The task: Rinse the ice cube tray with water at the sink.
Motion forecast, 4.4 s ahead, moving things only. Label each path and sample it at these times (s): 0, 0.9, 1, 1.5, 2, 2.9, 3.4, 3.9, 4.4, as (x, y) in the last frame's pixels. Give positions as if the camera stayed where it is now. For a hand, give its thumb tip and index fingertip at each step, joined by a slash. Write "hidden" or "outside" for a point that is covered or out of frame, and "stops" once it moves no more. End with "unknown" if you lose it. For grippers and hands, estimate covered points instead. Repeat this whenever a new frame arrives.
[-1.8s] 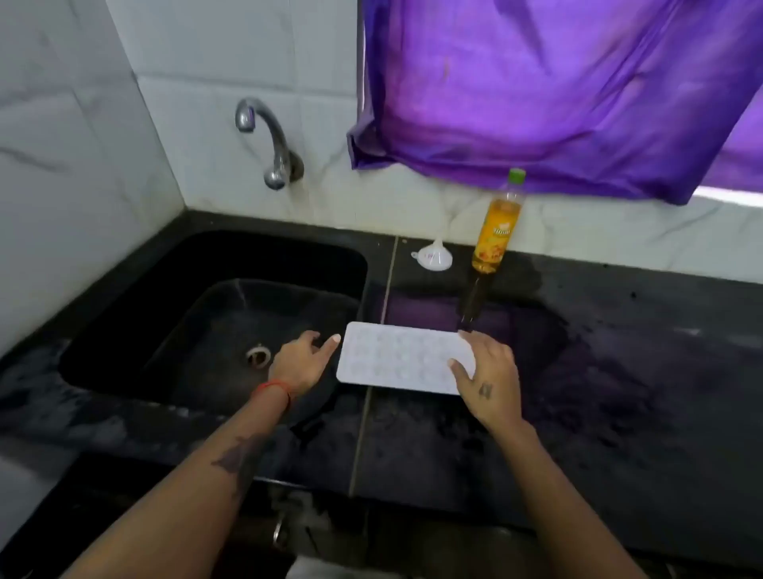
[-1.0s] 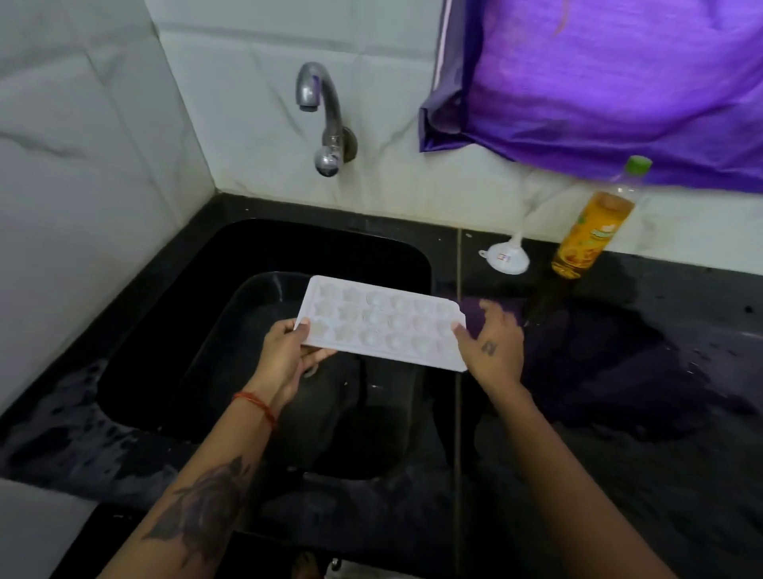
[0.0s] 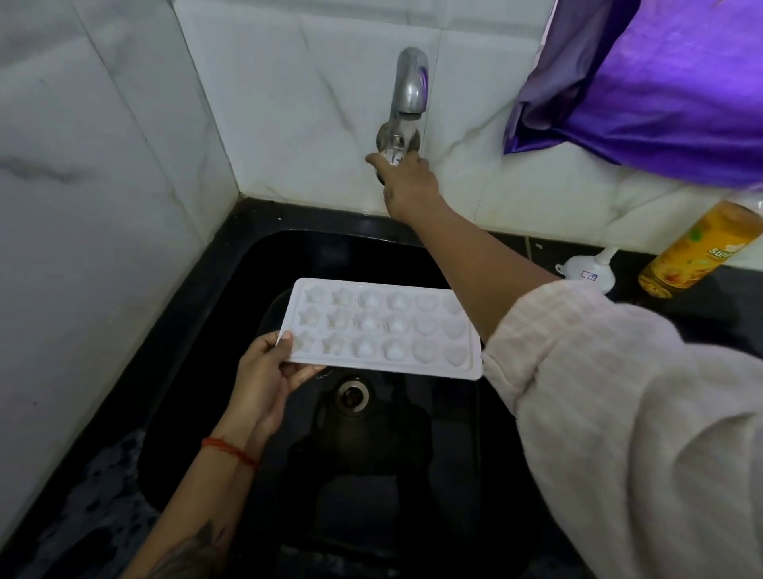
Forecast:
white ice cube tray: (381, 327) (420, 308) (421, 302) (430, 307) (350, 310) (396, 316) (429, 309) (420, 304) (333, 298)
left hand: (287, 333)/(299, 335) (322, 294)/(351, 312) (312, 279)/(350, 303) (356, 294)/(364, 279) (286, 344)/(294, 333) (312, 297)/(328, 300) (345, 289)/(362, 294) (343, 266)/(359, 266) (243, 302)/(255, 298)
right hand: (392, 187)/(374, 156) (488, 289)/(486, 271) (498, 295)/(496, 271) (515, 323)/(516, 301) (410, 286)/(411, 262) (487, 305)/(469, 310) (504, 307)/(508, 274) (485, 319)/(493, 289) (399, 276)/(403, 245)

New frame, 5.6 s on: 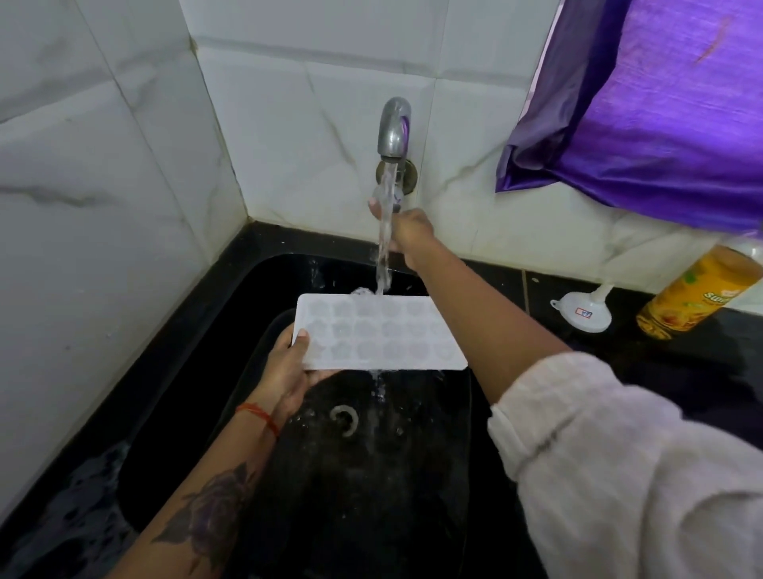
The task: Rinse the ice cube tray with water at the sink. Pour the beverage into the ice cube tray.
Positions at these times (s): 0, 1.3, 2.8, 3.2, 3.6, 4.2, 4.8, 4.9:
white ice cube tray: (378, 332) (389, 370) (368, 393) (384, 414) (515, 408) (683, 533) (685, 540) (685, 540)
left hand: (305, 330)/(313, 320) (332, 417)/(339, 412) (314, 410)/(284, 354) (335, 434)/(293, 376) (428, 408)/(397, 361) (582, 521)/(559, 470) (670, 407)/(645, 350) (664, 421)/(635, 354)
right hand: (369, 199)/(384, 221) (444, 348)/(442, 340) (484, 419)/(437, 383) (480, 440)/(457, 409) (607, 450)/(604, 420) outside (743, 373)/outside (717, 326)/outside

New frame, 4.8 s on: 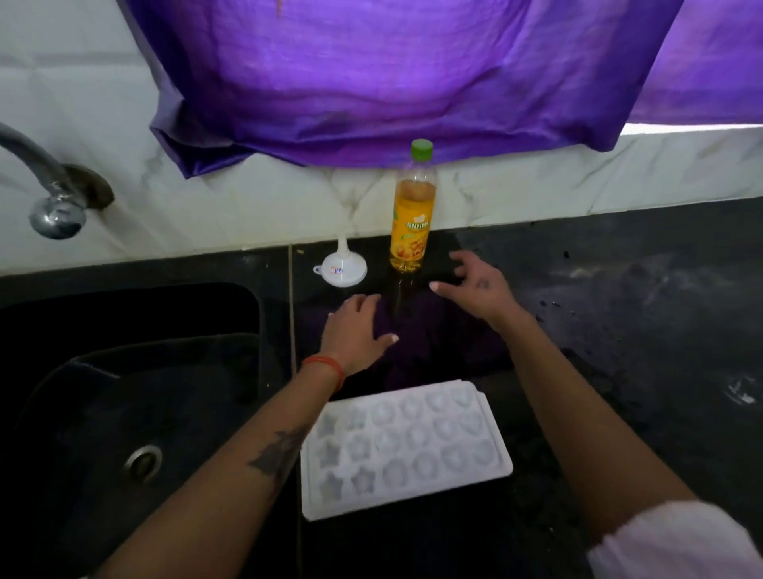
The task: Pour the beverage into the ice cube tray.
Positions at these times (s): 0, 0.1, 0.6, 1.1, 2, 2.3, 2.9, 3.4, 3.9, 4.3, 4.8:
plastic bottle of orange drink: (412, 212) (412, 212) (421, 219) (470, 307) (473, 314) (472, 314) (472, 312) (473, 311) (469, 312) (470, 310) (467, 305)
green bottle cap: (422, 149) (422, 149) (436, 154) (494, 246) (508, 252) (498, 248) (508, 248) (505, 253) (496, 249) (502, 245) (532, 319)
left hand: (396, 332)/(376, 289) (404, 344)/(381, 294) (405, 350)/(381, 302) (474, 351)/(447, 285) (509, 299)/(471, 253) (507, 303)/(467, 252) (506, 303)/(469, 252) (502, 302)/(471, 248) (501, 304)/(465, 251) (500, 306)/(467, 251) (480, 332)/(451, 284)
right hand: (429, 285)/(451, 253) (410, 251)/(445, 213) (400, 214)/(437, 193) (446, 314)/(482, 272) (491, 253)/(468, 228) (479, 247)/(478, 233) (485, 252)/(464, 225) (469, 246)/(484, 232) (475, 255)/(463, 240) (480, 253)/(465, 238) (512, 332)/(513, 309)

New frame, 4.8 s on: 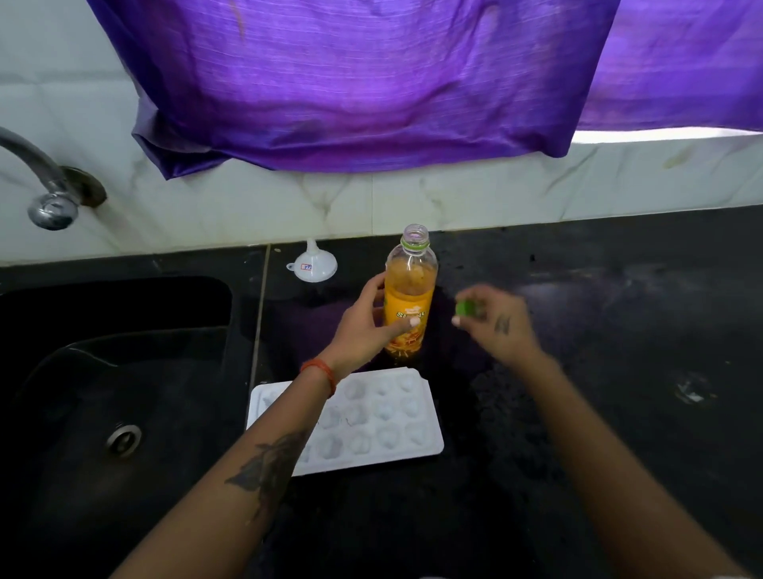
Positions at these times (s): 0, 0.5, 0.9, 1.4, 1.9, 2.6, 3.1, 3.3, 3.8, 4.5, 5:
plastic bottle of orange drink: (409, 296) (409, 297) (409, 292) (410, 293) (348, 285) (318, 319) (320, 317) (320, 324) (335, 329) (343, 332) (328, 319)
green bottle cap: (466, 309) (446, 363) (446, 363) (446, 363) (446, 363) (446, 363) (446, 363) (446, 363) (446, 363) hidden hidden
small white funnel: (314, 264) (314, 264) (314, 264) (316, 238) (265, 305) (246, 350) (257, 335) (255, 342) (244, 377) (255, 382) (254, 395)
left hand: (416, 319)/(395, 276) (351, 311)/(350, 282) (315, 261)/(345, 239) (305, 251)/(307, 227) (281, 325)/(249, 276) (245, 349)/(266, 329) (261, 332)/(280, 326) (267, 354)/(274, 326) (231, 379)/(222, 365) (225, 379)/(230, 363) (237, 382)/(237, 382)
right hand: (453, 323)/(456, 302) (397, 339)/(425, 264) (374, 309)/(421, 256) (375, 313)/(421, 260) (320, 311)/(350, 244) (290, 352)/(314, 271) (288, 350)/(315, 270) (286, 361)/(317, 278) (308, 362)/(334, 285) (317, 368)/(339, 289) (323, 358)/(320, 286)

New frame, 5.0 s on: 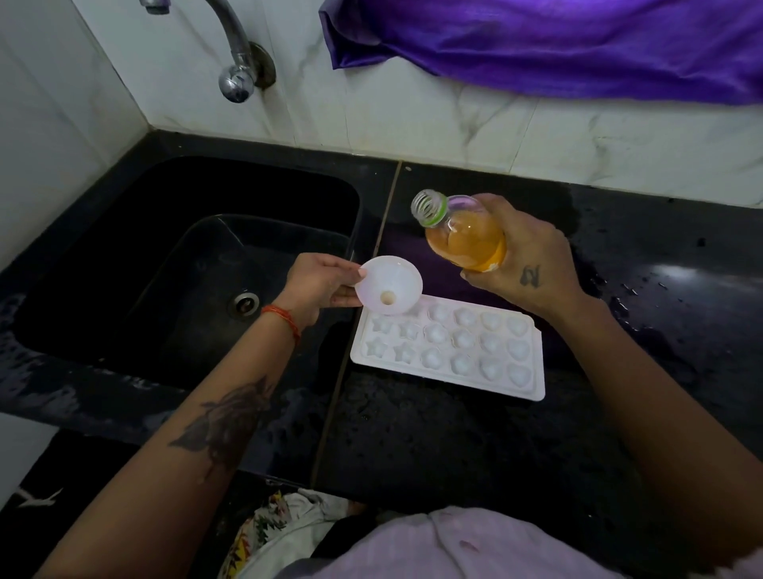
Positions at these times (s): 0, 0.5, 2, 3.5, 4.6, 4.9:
plastic bottle of orange drink: (471, 235) (477, 258) (476, 258) (516, 269) (544, 280) (550, 278)
small white funnel: (389, 285) (388, 277) (388, 267) (423, 272) (443, 282) (451, 277)
left hand: (365, 274)/(365, 274) (364, 270)/(359, 271) (359, 261)/(356, 261) (396, 263)/(393, 263) (418, 272)/(415, 271) (427, 267)/(424, 266)
right hand: (455, 273)/(473, 200) (474, 284)/(470, 220) (473, 282)/(464, 218) (509, 292)/(504, 226) (536, 298)/(527, 236) (537, 304)/(539, 238)

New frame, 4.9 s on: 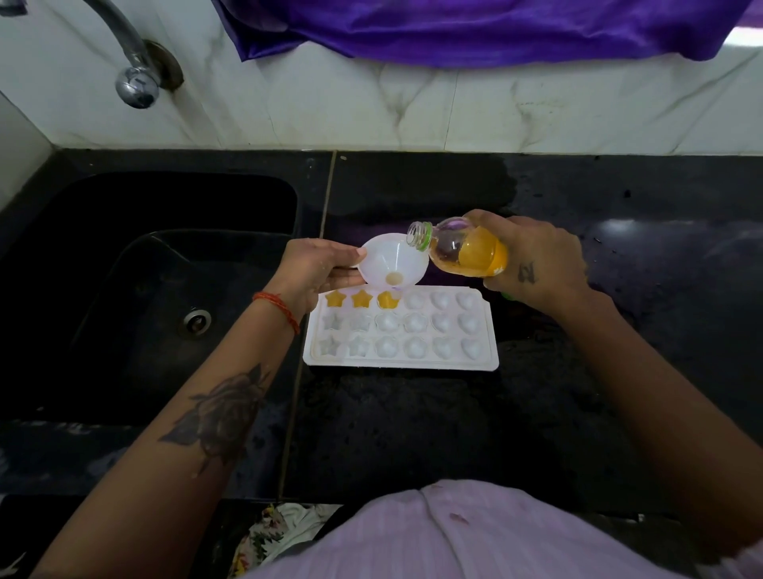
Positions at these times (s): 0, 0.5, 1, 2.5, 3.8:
plastic bottle of orange drink: (486, 249) (521, 260) (524, 262) (551, 266) (598, 279)
small white funnel: (392, 263) (418, 271) (419, 271) (447, 268) (480, 271)
left hand: (366, 256)/(364, 256) (392, 263)/(388, 264) (393, 265)/(389, 265) (420, 260)/(417, 260) (455, 262)/(451, 260)
right hand: (478, 277)/(471, 211) (513, 285)/(496, 221) (514, 286)/(499, 222) (536, 279)/(531, 220) (581, 290)/(571, 230)

